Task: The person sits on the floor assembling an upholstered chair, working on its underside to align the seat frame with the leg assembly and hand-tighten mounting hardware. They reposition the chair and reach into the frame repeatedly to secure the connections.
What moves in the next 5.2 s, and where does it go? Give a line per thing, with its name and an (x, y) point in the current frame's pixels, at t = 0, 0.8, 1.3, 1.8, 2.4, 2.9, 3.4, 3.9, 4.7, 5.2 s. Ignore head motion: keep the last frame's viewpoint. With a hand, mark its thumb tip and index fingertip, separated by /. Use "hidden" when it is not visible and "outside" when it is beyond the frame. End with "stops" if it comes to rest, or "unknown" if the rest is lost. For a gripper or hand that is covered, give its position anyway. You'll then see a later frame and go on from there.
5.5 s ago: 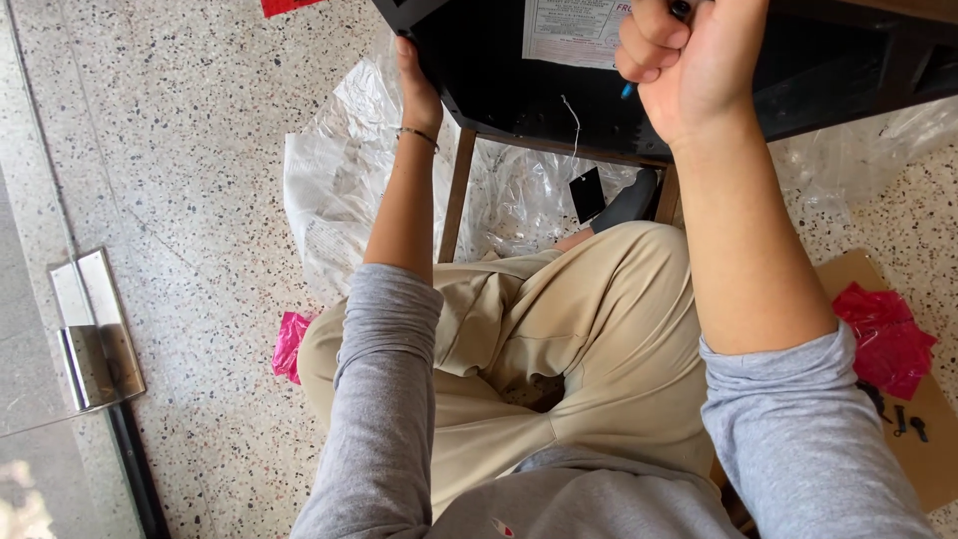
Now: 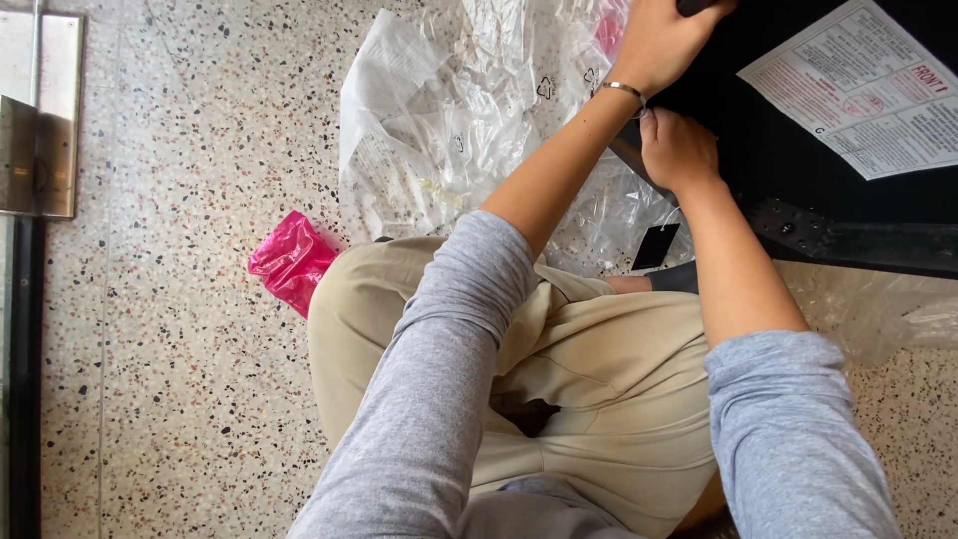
upholstered chair seat with black underside: (831, 127) (827, 116) (824, 128) (823, 134) (806, 153) (808, 161) (813, 167) (807, 178) (727, 156) (722, 173)
right hand: (648, 106)/(654, 117) (654, 99)/(659, 110) (647, 110)/(651, 114) (642, 128)/(647, 133) (637, 121)/(637, 135) (634, 132)/(633, 148) (629, 136)/(630, 141) (690, 159)/(704, 172) (821, 251)/(821, 260) (813, 257)/(812, 262)

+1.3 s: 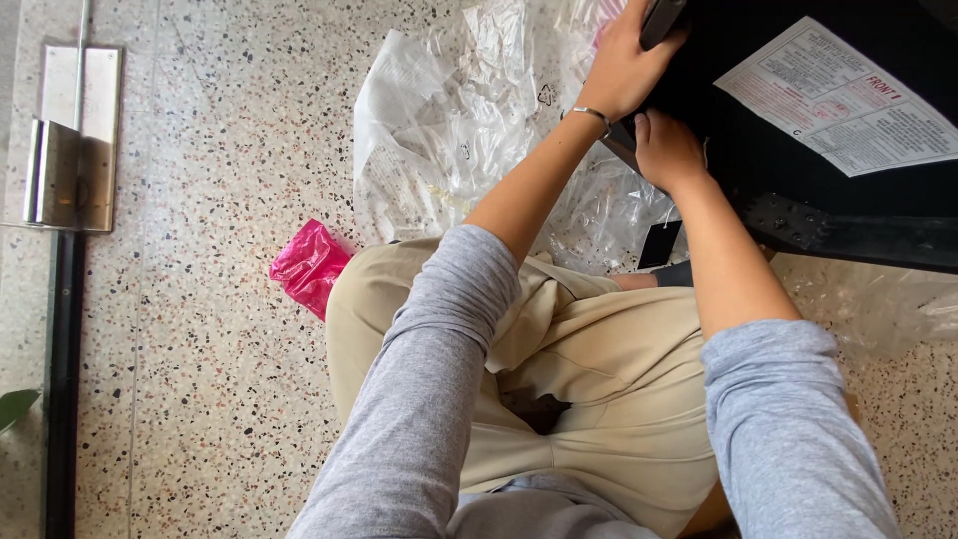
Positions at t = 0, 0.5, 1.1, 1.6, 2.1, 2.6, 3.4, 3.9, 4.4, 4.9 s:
upholstered chair seat with black underside: (816, 127) (816, 133) (801, 153) (802, 161) (807, 166) (800, 178) (720, 159) (717, 176) (735, 164) (736, 113)
black bolt with blue tip: hidden hidden hidden hidden hidden (701, 179) hidden hidden hidden (730, 224)
left hand: (678, 35)/outside (625, 100)/(623, 35) (622, 99)/(616, 79) (622, 112)/(615, 86) (621, 114)/(618, 56) (617, 123)/(602, 60) (729, 236)/(732, 225) (716, 223)/(728, 218) (736, 230)/(749, 220) (737, 230)/(749, 219)
right hand: (640, 117)/(645, 121) (633, 135)/(640, 140) (628, 128)/(630, 141) (625, 140)/(626, 155) (621, 144)/(623, 148) (678, 163)/(694, 176) (824, 251)/(825, 259) (815, 257)/(817, 262) (828, 250)/(829, 254) (829, 243)/(816, 255)

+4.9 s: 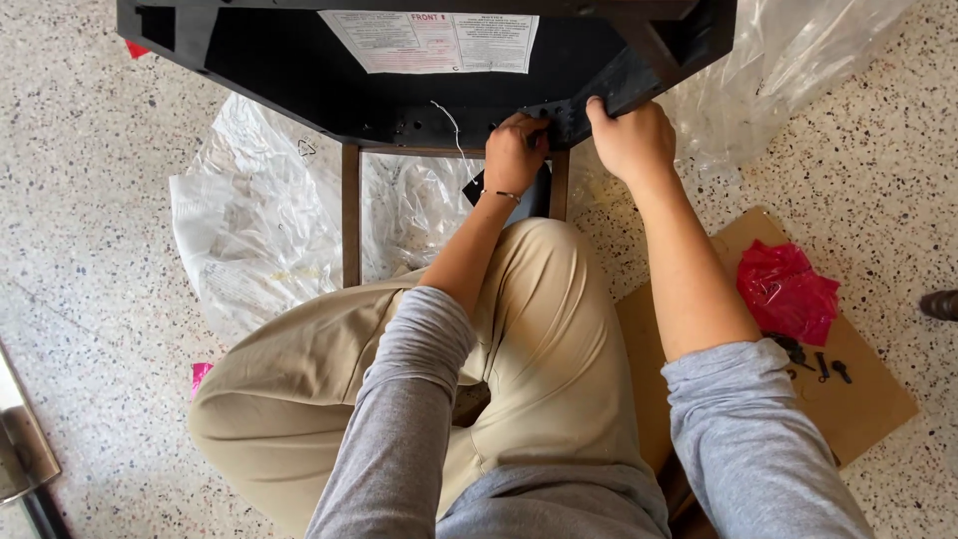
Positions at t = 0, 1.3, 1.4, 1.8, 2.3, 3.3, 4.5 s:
upholstered chair seat with black underside: (434, 63) (428, 60) (429, 69) (429, 62) (431, 59) (432, 25) (499, 11)
left hand: (542, 139)/(545, 124) (539, 142)/(538, 132) (539, 140)/(538, 131) (539, 143)/(546, 130) (543, 143)/(544, 122) (539, 129)/(539, 122) outside
right hand: (594, 104)/(607, 117) (579, 125)/(593, 123) (578, 124)/(592, 134) (566, 133)/(583, 136) (569, 129)/(577, 138) (564, 114)/(573, 110) (552, 127)/(556, 147)

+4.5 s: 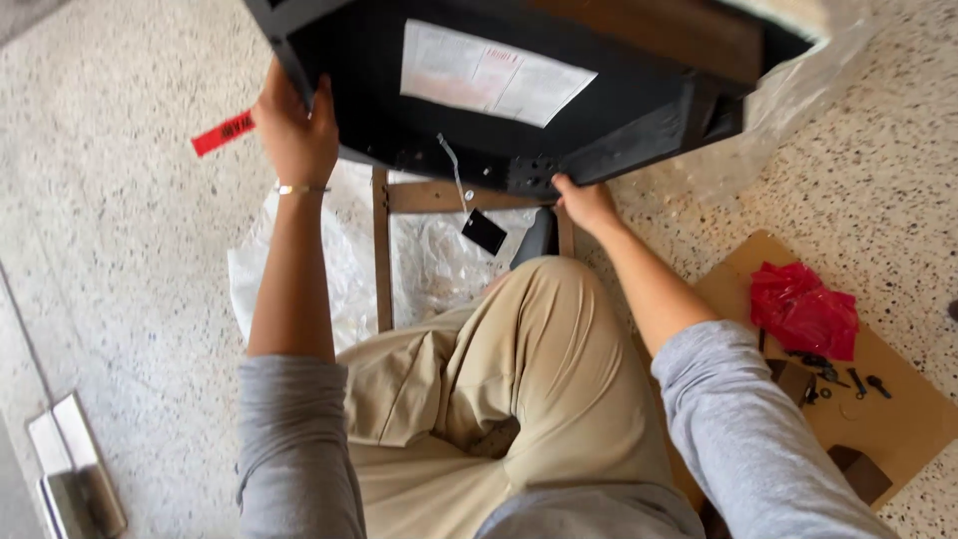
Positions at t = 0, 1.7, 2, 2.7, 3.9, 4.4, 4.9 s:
upholstered chair seat with black underside: (501, 82) (576, 95) (579, 92) (575, 73) (462, 116) (477, 106) (466, 118)
black bolt with blue tip: hidden hidden hidden (651, 220) (572, 178) (578, 168) hidden
right hand: (555, 178)/(561, 195) (596, 141)/(607, 166) (598, 144)/(602, 153) (597, 154)/(609, 187) (568, 189)/(569, 177) (572, 181)/(575, 168) (570, 170)/(592, 162)

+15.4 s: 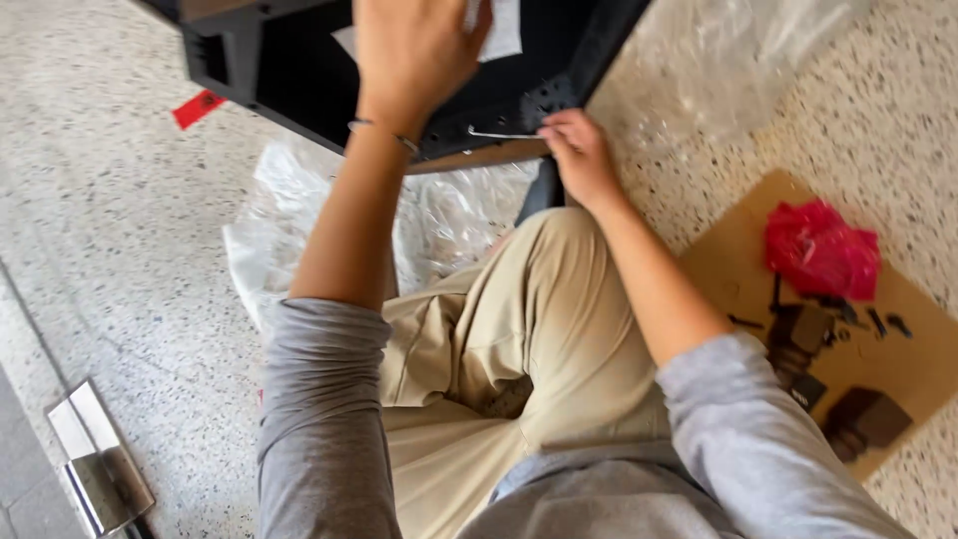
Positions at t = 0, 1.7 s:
left hand: (477, 2)/outside (422, 13)/outside
right hand: (549, 131)/(549, 122) (468, 141)/(479, 141)

